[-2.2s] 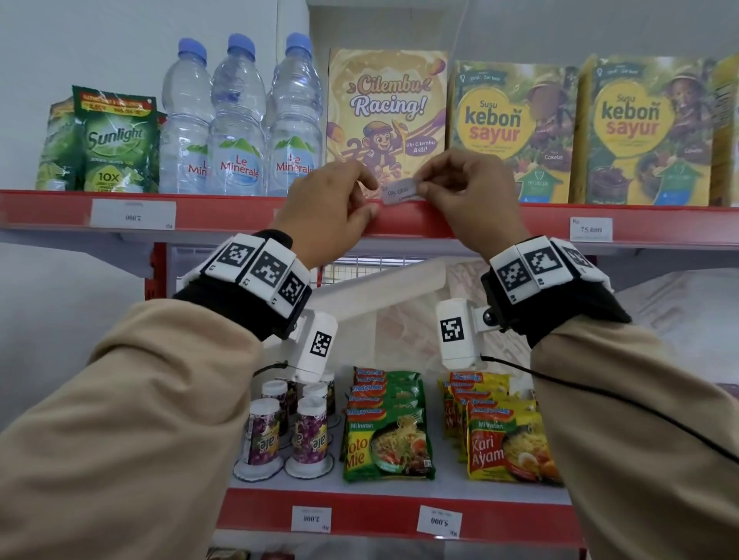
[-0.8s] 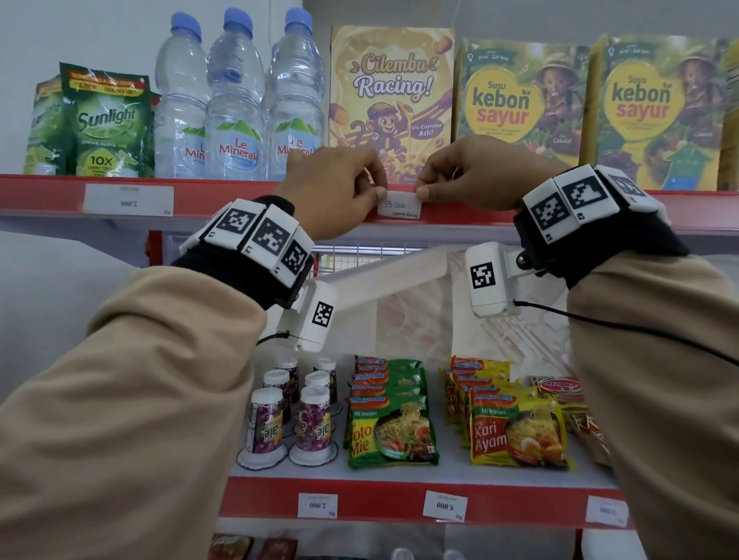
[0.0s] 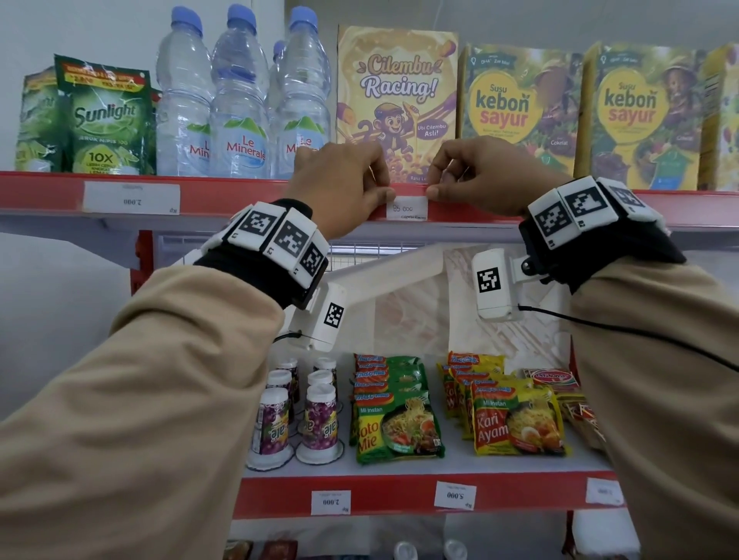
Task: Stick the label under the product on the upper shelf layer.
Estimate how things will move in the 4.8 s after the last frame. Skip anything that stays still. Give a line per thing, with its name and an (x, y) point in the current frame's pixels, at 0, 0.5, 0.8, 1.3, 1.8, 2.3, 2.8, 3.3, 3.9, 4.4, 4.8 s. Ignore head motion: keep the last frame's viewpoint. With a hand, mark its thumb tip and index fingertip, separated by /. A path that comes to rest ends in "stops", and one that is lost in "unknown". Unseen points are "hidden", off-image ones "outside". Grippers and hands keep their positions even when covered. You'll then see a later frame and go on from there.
white 6.000 price label: hidden hidden hidden (307, 203) (307, 203) (301, 179) (293, 151) (263, 170) (253, 171) (248, 187) (247, 196)
left hand: (395, 185)/(383, 180) (377, 197)/(383, 180) (352, 194)/(357, 176) (259, 214)/(255, 175) (256, 219)/(250, 178) (256, 216)/(248, 178) (257, 214)/(252, 183) (237, 163)/(240, 166) (225, 193)/(212, 176) (225, 185)/(220, 176) (220, 184)/(215, 173)
right hand: (428, 194)/(432, 185) (426, 194)/(430, 183) (382, 201)/(385, 183) (309, 205)/(329, 183) (289, 199)/(293, 184) (291, 204)/(295, 193) (289, 140)/(292, 136) (258, 171)/(261, 164) (261, 163)/(254, 161) (250, 175)/(247, 176) (251, 186)/(253, 186)

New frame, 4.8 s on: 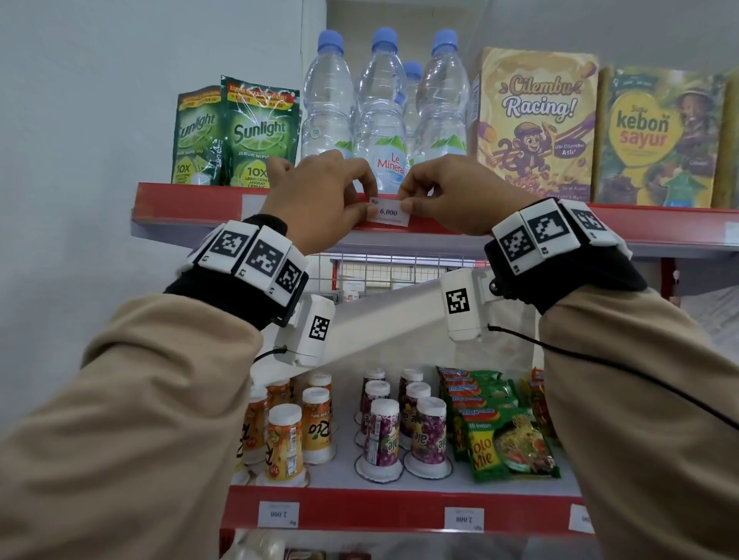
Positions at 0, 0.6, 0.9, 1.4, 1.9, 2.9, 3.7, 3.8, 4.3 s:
wide white 2.000 price label: (254, 207) (254, 207) (254, 207) (254, 207) (254, 207) (298, 138) (295, 169) (274, 157) (228, 182)
left hand: (380, 200)/(374, 189) (377, 199)/(367, 198) (365, 196)/(363, 194) (287, 204)/(298, 186) (270, 216)/(262, 184) (275, 185)/(247, 137) (224, 196)/(222, 183) (212, 201)/(209, 184) (208, 209)/(201, 146)
right hand: (404, 202)/(402, 202) (403, 202)/(398, 202) (408, 206)/(393, 196) (328, 206)/(335, 192) (300, 206)/(296, 185) (301, 163)/(307, 144) (326, 152)/(313, 150) (311, 143)/(297, 142) (255, 163)/(243, 161)

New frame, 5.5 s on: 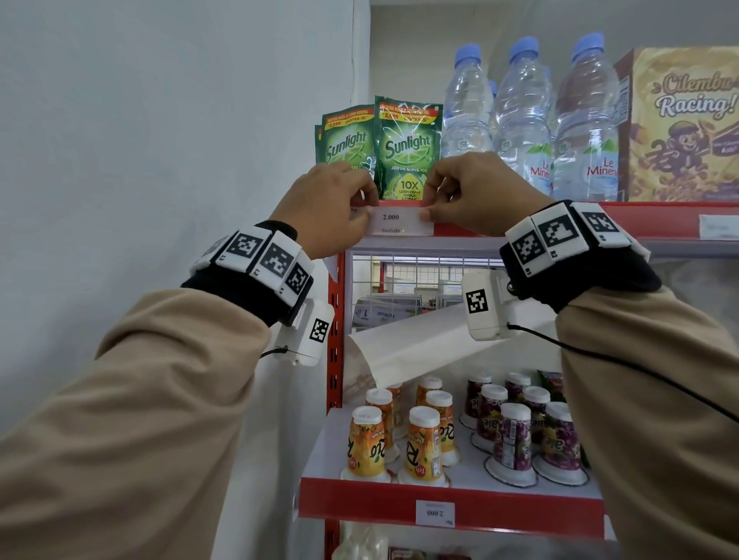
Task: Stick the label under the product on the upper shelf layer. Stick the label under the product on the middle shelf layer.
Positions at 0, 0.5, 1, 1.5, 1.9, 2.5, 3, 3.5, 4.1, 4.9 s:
small white 2.000 price label: (434, 514) (434, 514) (434, 514) (434, 514) (434, 514) (434, 514) (434, 514) (425, 511) (437, 485) (399, 482)
left hand: (369, 206)/(372, 200) (363, 224)/(368, 198) (356, 374)/(353, 346) (359, 530)/(323, 469) (361, 553)/(336, 503) (411, 508)/(416, 488) (406, 511)/(409, 505) (408, 518)/(415, 487) (424, 494)/(415, 495) (386, 509)/(383, 477)
right hand: (422, 213)/(427, 201) (428, 216)/(433, 210) (409, 370)/(411, 360) (425, 525)/(423, 498) (417, 550)/(413, 489) (461, 516)/(452, 496) (456, 530)/(443, 503) (439, 512)/(437, 503) (437, 492)/(443, 476) (417, 481)/(412, 478)

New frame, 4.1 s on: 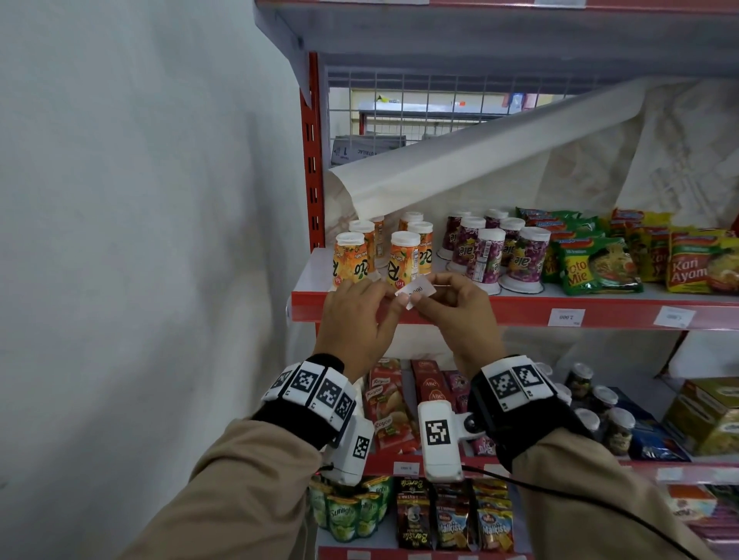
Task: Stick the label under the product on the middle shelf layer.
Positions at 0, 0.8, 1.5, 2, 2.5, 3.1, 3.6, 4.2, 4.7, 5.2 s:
small white 2.000 price label: (415, 291) (380, 291) (385, 314) stops
small white 2.000 price label: (566, 318) (566, 318) (566, 318) (566, 318) (566, 318) (566, 318) (566, 318) (574, 316) (573, 296) (554, 309)
left hand: (403, 295)/(394, 300) (369, 310)/(367, 287) (372, 307)/(376, 302) (373, 304)/(370, 303) (373, 304)/(371, 300) (448, 313)/(441, 293) (539, 328)/(532, 300) (544, 321)/(536, 312) (567, 305)/(546, 288) (552, 315)/(534, 301)
right hand: (415, 294)/(421, 282) (397, 288)/(392, 286) (402, 306)/(397, 303) (404, 307)/(399, 304) (405, 309)/(402, 303) (498, 320)/(504, 309) (569, 325)/(569, 307) (567, 315)/(569, 311) (576, 297)/(574, 287) (573, 302)/(565, 297)

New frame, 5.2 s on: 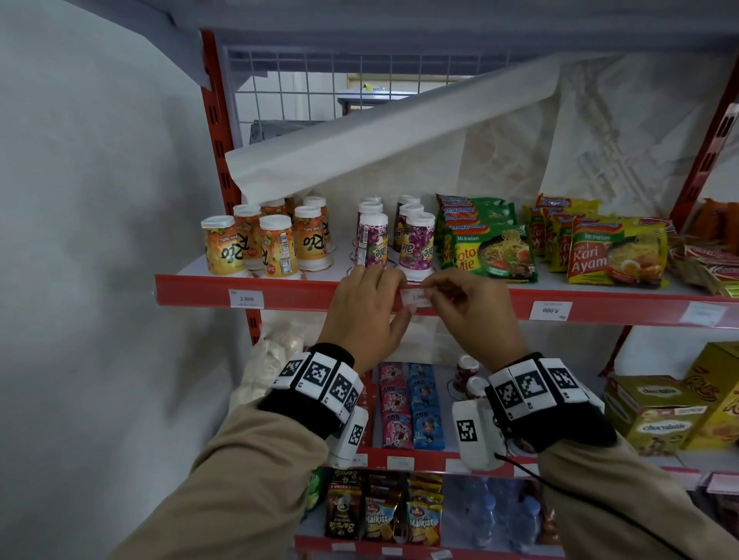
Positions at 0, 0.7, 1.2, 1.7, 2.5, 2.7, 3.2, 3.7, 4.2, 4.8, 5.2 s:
white 5.000 price label: (551, 311) (551, 311) (551, 311) (551, 311) (551, 311) (551, 311) (551, 311) (549, 313) (562, 279) (543, 278) (518, 297)
left hand: (412, 303)/(398, 287) (396, 295)/(392, 291) (398, 294)/(386, 296) (394, 293)/(385, 293) (394, 300)/(390, 293) (439, 312)/(435, 291) (515, 309)/(513, 294) (518, 323)/(510, 305) (544, 293)/(518, 288) (520, 301)/(508, 297) (511, 299)/(503, 283)
right hand: (432, 289)/(423, 283) (425, 293)/(426, 287) (425, 299)/(425, 295) (427, 300)/(428, 296) (463, 313)/(469, 298) (505, 315)/(517, 301) (548, 316)/(548, 305) (545, 308)/(543, 303) (564, 286)/(570, 269) (557, 271)/(551, 271) (530, 290)/(525, 286)

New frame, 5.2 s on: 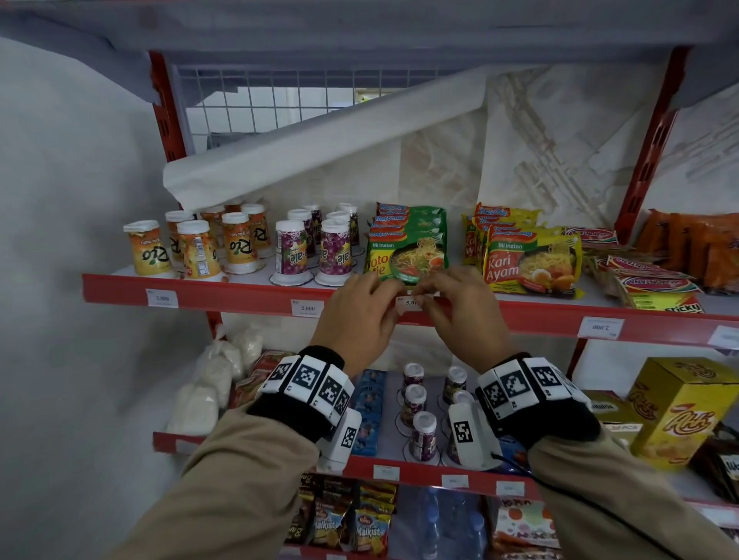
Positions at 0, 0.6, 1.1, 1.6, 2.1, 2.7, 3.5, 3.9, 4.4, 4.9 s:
small white price label: (600, 328) (600, 328) (600, 328) (600, 328) (600, 328) (600, 328) (603, 329) (612, 295) (594, 313) (591, 312)
left hand: (399, 305)/(397, 289) (394, 304)/(388, 304) (394, 304)/(385, 306) (383, 303)/(383, 299) (405, 315)/(408, 295) (561, 339)/(562, 300) (571, 326)/(565, 316) (589, 308)/(566, 301) (584, 313)/(563, 311) (582, 312)/(564, 316)
right hand: (421, 296)/(417, 292) (422, 310)/(425, 307) (427, 312)/(430, 310) (427, 316)/(436, 304) (469, 324)/(482, 308) (591, 332)/(604, 315) (601, 329)/(603, 319) (615, 302)/(621, 283) (612, 305)/(608, 302) (602, 306)/(600, 305)

